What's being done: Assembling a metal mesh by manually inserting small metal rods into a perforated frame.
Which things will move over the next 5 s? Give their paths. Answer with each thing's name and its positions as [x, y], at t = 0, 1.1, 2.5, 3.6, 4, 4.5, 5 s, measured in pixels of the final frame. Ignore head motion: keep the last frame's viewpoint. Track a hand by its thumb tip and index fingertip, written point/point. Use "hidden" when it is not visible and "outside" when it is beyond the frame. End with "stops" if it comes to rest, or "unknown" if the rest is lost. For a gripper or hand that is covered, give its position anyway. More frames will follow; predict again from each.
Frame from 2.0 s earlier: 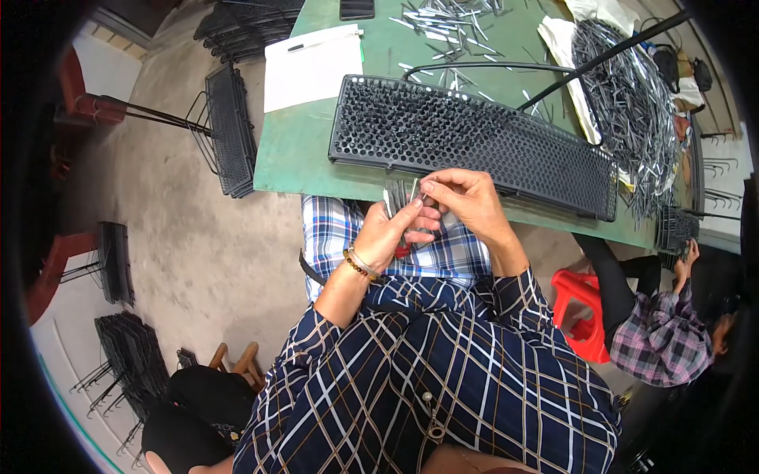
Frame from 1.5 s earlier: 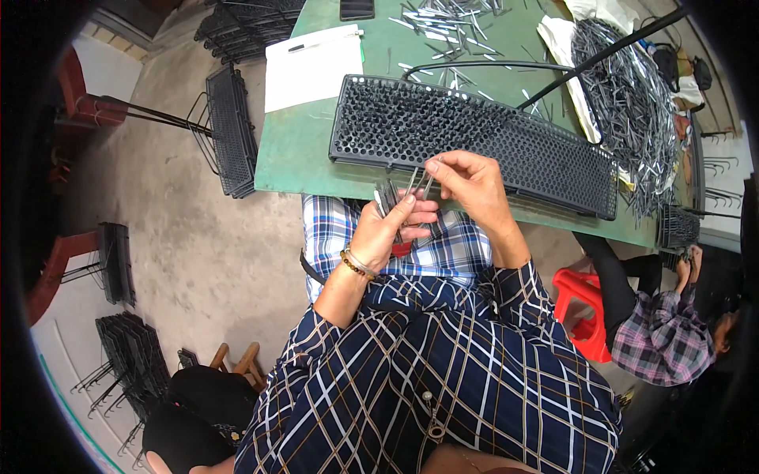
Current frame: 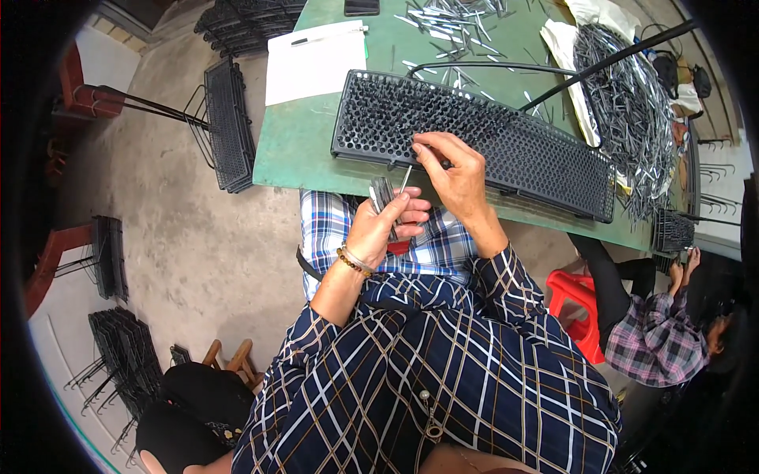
bundle of thin metal rods: [384, 198] [405, 203] [416, 200] [420, 204] [421, 205] [427, 211] [421, 203]
left hand: [405, 194]/[415, 192] [425, 208]/[435, 203] [438, 198]/[450, 201] [440, 204]/[451, 206] [442, 205]/[452, 207] [452, 212]/[463, 216] [440, 199]/[453, 205]
right hand: [421, 146]/[420, 138] [453, 142]/[453, 130] [447, 191]/[442, 186] [470, 141]/[470, 132] [462, 149]/[463, 139] [444, 197]/[440, 193] [457, 177]/[450, 177]

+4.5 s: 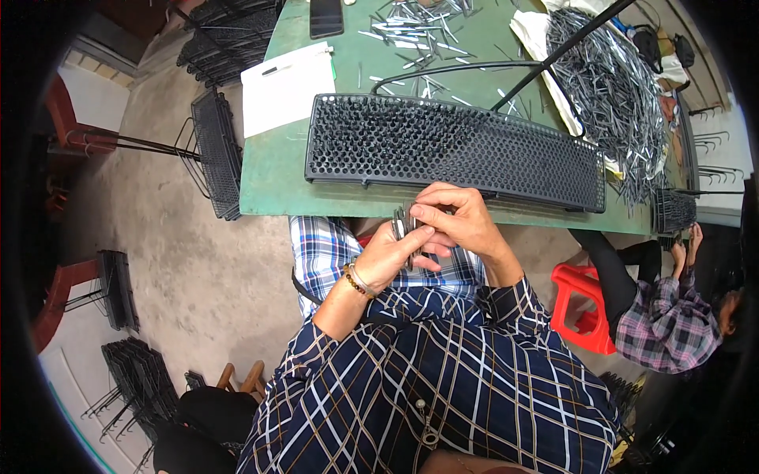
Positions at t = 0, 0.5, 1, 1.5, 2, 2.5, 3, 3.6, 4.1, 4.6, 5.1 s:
bundle of thin metal rods: [404, 225] [398, 218] [397, 219] [398, 217] [395, 219] [398, 219] [394, 220] [384, 218] [388, 219] [388, 218] [370, 212]
few thin metal rods: hidden hidden hidden hidden hidden hidden hidden [421, 182] [419, 158] [419, 158] [421, 173]
left hand: [428, 224]/[442, 226] [416, 212]/[432, 216] [416, 215]/[428, 218] [416, 214]/[428, 218] [416, 214]/[427, 217] [417, 215]/[428, 218] [415, 215]/[431, 215] [408, 210]/[421, 207] [412, 213]/[424, 210] [411, 214]/[424, 211] [387, 199]/[401, 194]
right hand: [418, 210]/[415, 206] [429, 189]/[424, 189] [438, 149]/[435, 142] [435, 151]/[434, 144] [427, 160]/[429, 152] [423, 166]/[421, 152] [421, 200]/[416, 197] [431, 170]/[425, 164] [425, 156]/[420, 143] [423, 158]/[418, 146] [431, 161]/[423, 149]

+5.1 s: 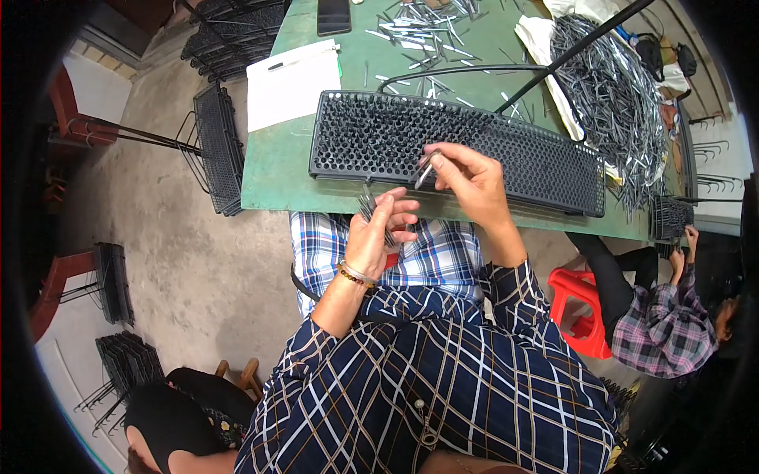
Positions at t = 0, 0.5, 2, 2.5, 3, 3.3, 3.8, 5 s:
bundle of thin metal rods: [372, 210] [385, 216] [385, 217] [385, 217] [385, 217] [395, 219] [392, 217] [381, 217]
few thin metal rods: [426, 172] [414, 195] hidden hidden hidden hidden hidden hidden
left hand: [390, 197]/[404, 192] [412, 212]/[420, 209] [412, 211]/[420, 207] [412, 211]/[419, 207] [412, 212]/[419, 208] [424, 217]/[432, 214] [418, 216]/[427, 211] [399, 206]/[411, 216]
right hand: [437, 159]/[429, 148] [420, 194]/[411, 181] [420, 171]/[415, 153] [419, 170]/[411, 150] [438, 163]/[430, 145] [430, 199]/[423, 189] [447, 160]/[449, 144] [419, 165]/[423, 161]

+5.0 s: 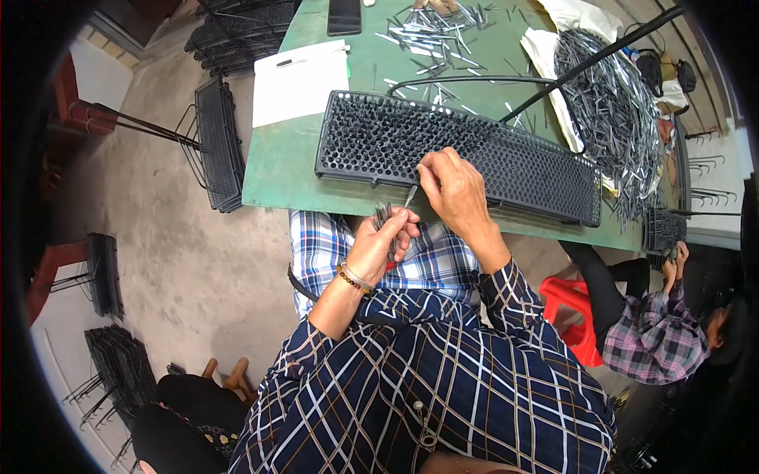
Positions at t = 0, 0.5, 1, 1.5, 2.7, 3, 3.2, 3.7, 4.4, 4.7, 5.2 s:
bundle of thin metal rods: [384, 219] [390, 219] [400, 220] [402, 220] [426, 222] stops
left hand: [403, 209]/[414, 219] [410, 213]/[421, 222] [419, 215]/[430, 223] [419, 228]/[425, 221] [444, 223]/[452, 218] [449, 219]/[455, 212] [450, 223]/[456, 215] [450, 223]/[458, 215] [452, 221]/[460, 215] [451, 227]/[459, 217] [446, 220]/[456, 216]
right hand: [424, 169]/[429, 166] [435, 167]/[439, 165] [433, 195]/[430, 189] [447, 164]/[450, 153] [489, 162]/[491, 152] [487, 147]/[490, 138] [491, 145]/[494, 136] [473, 153]/[477, 142] [493, 155]/[491, 146] [480, 148]/[481, 140] [456, 188]/[454, 182]

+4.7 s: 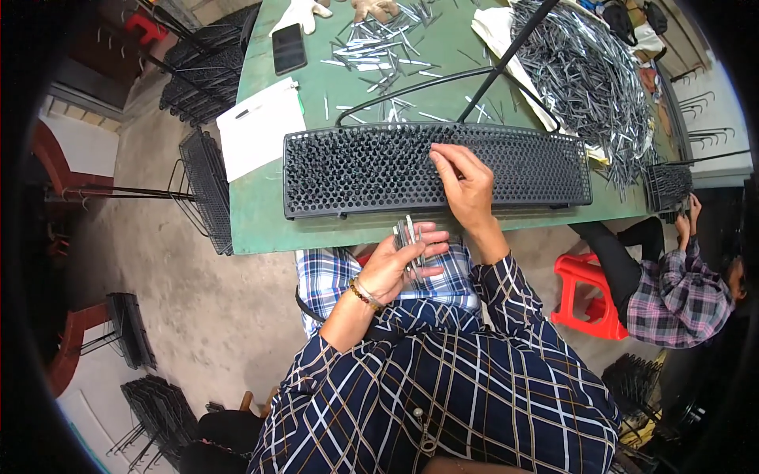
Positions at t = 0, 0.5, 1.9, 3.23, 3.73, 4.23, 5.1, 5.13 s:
left hand: [425, 242]/[434, 228] [418, 236]/[430, 228] [420, 240]/[429, 237] [410, 233]/[425, 227] [413, 234]/[427, 230] [414, 233]/[429, 230] [425, 244]/[441, 248] [425, 244]/[440, 248]
right hand: [437, 156]/[437, 147] [421, 203]/[419, 196] [422, 173]/[424, 160] [425, 165]/[424, 159] [424, 167]/[425, 160] [418, 173]/[420, 163] [422, 229]/[416, 229] [423, 226]/[418, 228]

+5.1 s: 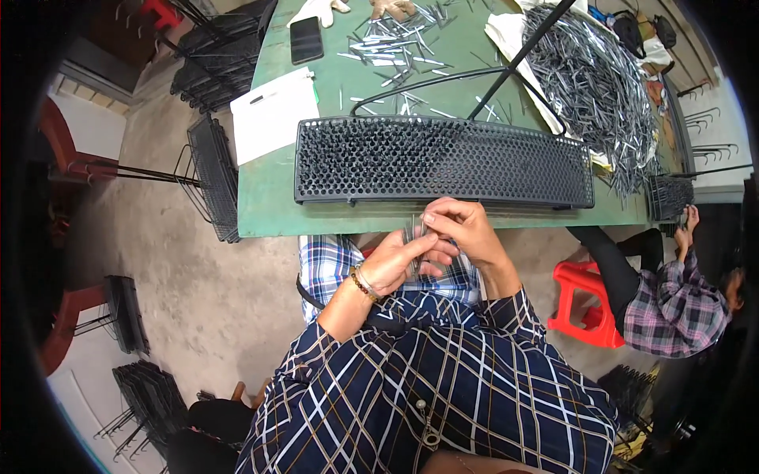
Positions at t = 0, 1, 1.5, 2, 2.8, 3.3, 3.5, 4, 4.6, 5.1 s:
bundle of thin metal rods: [414, 239] [398, 233] [398, 233] [402, 235] [417, 239] [417, 232] [421, 240] [414, 235] stops
few thin metal rods: hidden [430, 192] [433, 167] [434, 169] hidden hidden hidden hidden hidden hidden
few thin metal rods: hidden hidden hidden hidden hidden hidden hidden [427, 202] [426, 173] [429, 173]
left hand: [431, 234]/[445, 239] [419, 223]/[433, 222] [419, 225]/[432, 223] [423, 230]/[435, 225] [422, 233]/[430, 224] [421, 227]/[431, 219] [429, 233]/[441, 229] [416, 224]/[430, 216] stops
right hand: [430, 217]/[425, 219] [446, 179]/[441, 173] [439, 160]/[434, 154] [441, 163]/[436, 154] [428, 174]/[426, 160] [426, 208]/[422, 204] [423, 217]/[419, 215] [435, 186]/[432, 186] [434, 162]/[433, 159] [432, 166]/[433, 163]

